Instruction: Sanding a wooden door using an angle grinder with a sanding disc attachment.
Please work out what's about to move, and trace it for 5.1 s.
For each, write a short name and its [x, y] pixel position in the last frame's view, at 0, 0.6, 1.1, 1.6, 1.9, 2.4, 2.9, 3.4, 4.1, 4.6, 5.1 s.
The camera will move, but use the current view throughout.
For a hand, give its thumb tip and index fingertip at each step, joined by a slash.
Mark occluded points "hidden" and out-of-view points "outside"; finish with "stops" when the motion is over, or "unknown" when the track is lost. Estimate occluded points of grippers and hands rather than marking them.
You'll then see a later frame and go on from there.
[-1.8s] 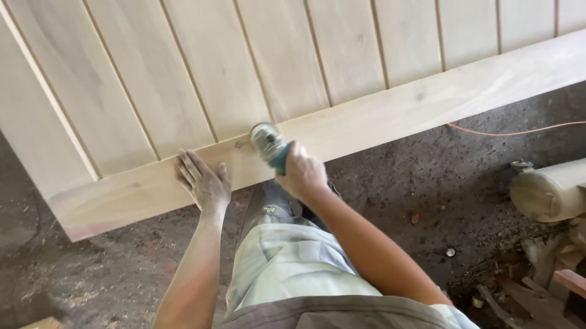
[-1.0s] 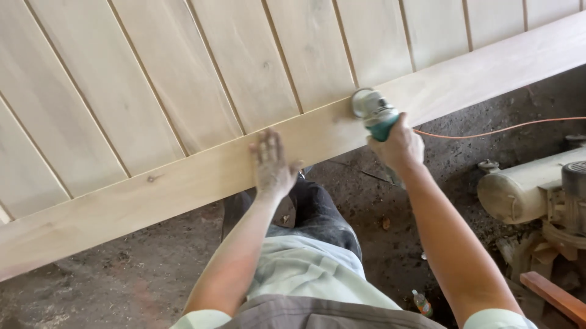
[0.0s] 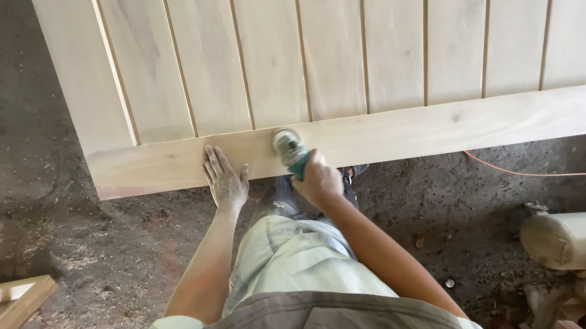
teal and silver corded angle grinder: [297, 158] [346, 168] [482, 198] [501, 245] [480, 238] [373, 234] [137, 188] outside outside [45, 82] outside
left hand: [247, 165]/[213, 148] [269, 163]/[241, 138] [379, 180]/[374, 144] [427, 160]/[425, 127] [324, 149]/[294, 125] [113, 198]/[88, 193] [133, 263]/[137, 231] outside outside outside outside
right hand: [296, 179]/[317, 157] [342, 187]/[364, 171] [464, 198]/[492, 208] [500, 242]/[501, 240] [478, 233]/[475, 229] [370, 229]/[371, 216] [132, 176]/[127, 175] outside outside [22, 67]/[52, 90] outside/[55, 9]

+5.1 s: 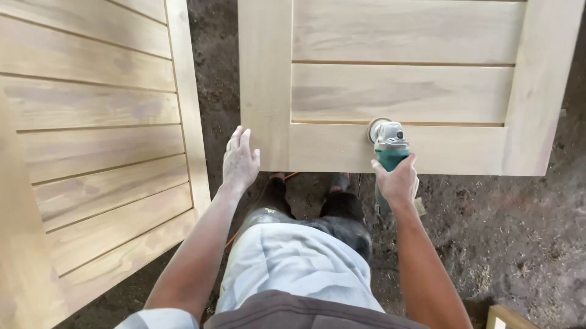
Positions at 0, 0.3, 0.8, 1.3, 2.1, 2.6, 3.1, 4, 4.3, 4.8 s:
teal and silver corded angle grinder: [391, 153] [346, 155] [320, 154] [326, 159] [445, 159] [498, 165] [469, 173] [303, 173] [319, 179] [377, 178]
left hand: [257, 154]/[245, 134] [245, 145]/[242, 133] [238, 140]/[240, 134] [264, 144]/[262, 130] [368, 172]/[356, 138] [388, 172]/[376, 139] [344, 173]/[333, 139] [256, 172]/[237, 149] [272, 165]/[256, 141] [319, 159]/[305, 133]
right hand: [373, 166]/[405, 162] [332, 166]/[363, 159] [307, 170]/[332, 157] [321, 178]/[341, 162] [435, 176]/[463, 162] [481, 179]/[512, 168] [449, 178]/[485, 180] [299, 191]/[322, 174] [317, 198]/[337, 184] [372, 196]/[394, 182]

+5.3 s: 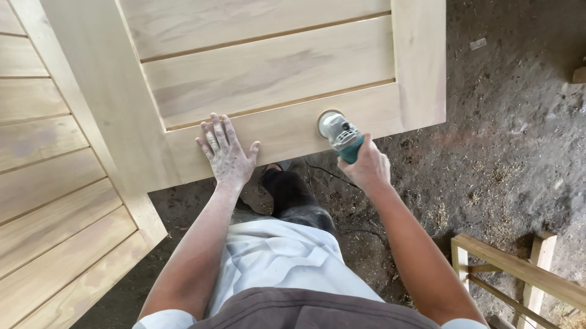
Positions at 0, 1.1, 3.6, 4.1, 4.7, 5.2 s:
teal and silver corded angle grinder: [345, 140] [334, 164] hidden [496, 249] [260, 174] [197, 186]
left hand: [256, 142]/[221, 116] [200, 184]/[167, 155] [267, 152]/[227, 150] [368, 157]/[362, 124] [194, 166]/[169, 141] [124, 198]/[91, 182]
right hand: [341, 161]/[361, 142] [317, 174]/[350, 166] unknown

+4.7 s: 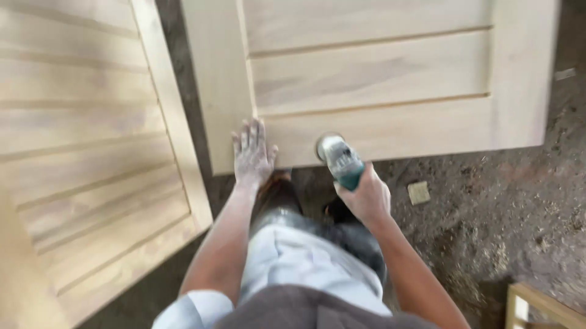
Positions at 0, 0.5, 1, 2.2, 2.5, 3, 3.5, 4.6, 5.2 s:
teal and silver corded angle grinder: [344, 166] [281, 169] [347, 167] [467, 159] [410, 164] [331, 166] [283, 166] [446, 153] [476, 143]
left hand: [277, 152]/[261, 125] [211, 171]/[188, 152] [281, 159]/[261, 135] [363, 152]/[342, 116] [311, 151]/[285, 122] [266, 164]/[240, 143] [248, 163]/[226, 145] [361, 146]/[336, 114] [323, 151]/[301, 121]
right hand: [339, 190]/[362, 173] [284, 189]/[299, 172] [342, 187]/[364, 171] [448, 171]/[486, 166] [393, 179]/[427, 171] [323, 185]/[347, 172] [284, 187]/[303, 167] [431, 169]/[461, 158] [455, 149]/[496, 147]

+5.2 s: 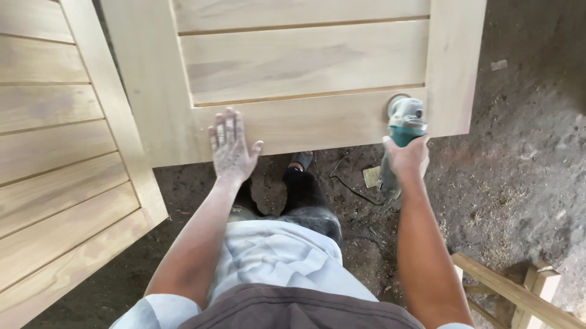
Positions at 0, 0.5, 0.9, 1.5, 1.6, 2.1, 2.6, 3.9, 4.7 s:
teal and silver corded angle grinder: [405, 133] [251, 133] [217, 134] [356, 123] [379, 122] [432, 146] [336, 157] [384, 127] [374, 152]
left hand: [262, 142]/[237, 112] [196, 155]/[161, 135] [190, 155]/[157, 134] [278, 137]/[251, 104] [291, 139]/[266, 104] [293, 142]/[276, 105] [219, 144]/[190, 111] [287, 143]/[263, 107] [240, 140]/[219, 109]
right hand: [387, 139]/[422, 136] [248, 156]/[274, 137] [219, 159]/[237, 137] [346, 143]/[372, 128] [364, 140]/[391, 127] [411, 152]/[443, 154] [318, 170]/[350, 164] [368, 142]/[400, 131] [356, 165]/[389, 159]

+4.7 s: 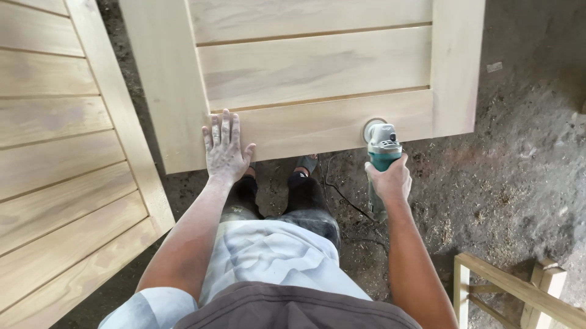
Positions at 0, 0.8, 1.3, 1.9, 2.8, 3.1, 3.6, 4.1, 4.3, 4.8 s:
teal and silver corded angle grinder: [384, 153] [257, 168] [264, 169] [346, 158] [444, 127] [424, 119] [341, 128] [262, 137] [244, 142] [294, 187]
left hand: [254, 145]/[234, 115] [198, 158]/[170, 136] [220, 153]/[197, 130] [286, 151]/[265, 123] [323, 142]/[298, 108] [290, 141]/[258, 113] [236, 150]/[199, 128] [206, 164]/[168, 144] [203, 167]/[166, 147] [235, 149]/[206, 121]
right hand: [367, 166]/[399, 159] [256, 189]/[276, 170] [263, 192]/[281, 172] [339, 176]/[362, 163] [426, 141]/[457, 133] [407, 134]/[439, 126] [328, 148]/[357, 132] [259, 159]/[281, 142] [243, 165]/[264, 148] [284, 211]/[308, 190]

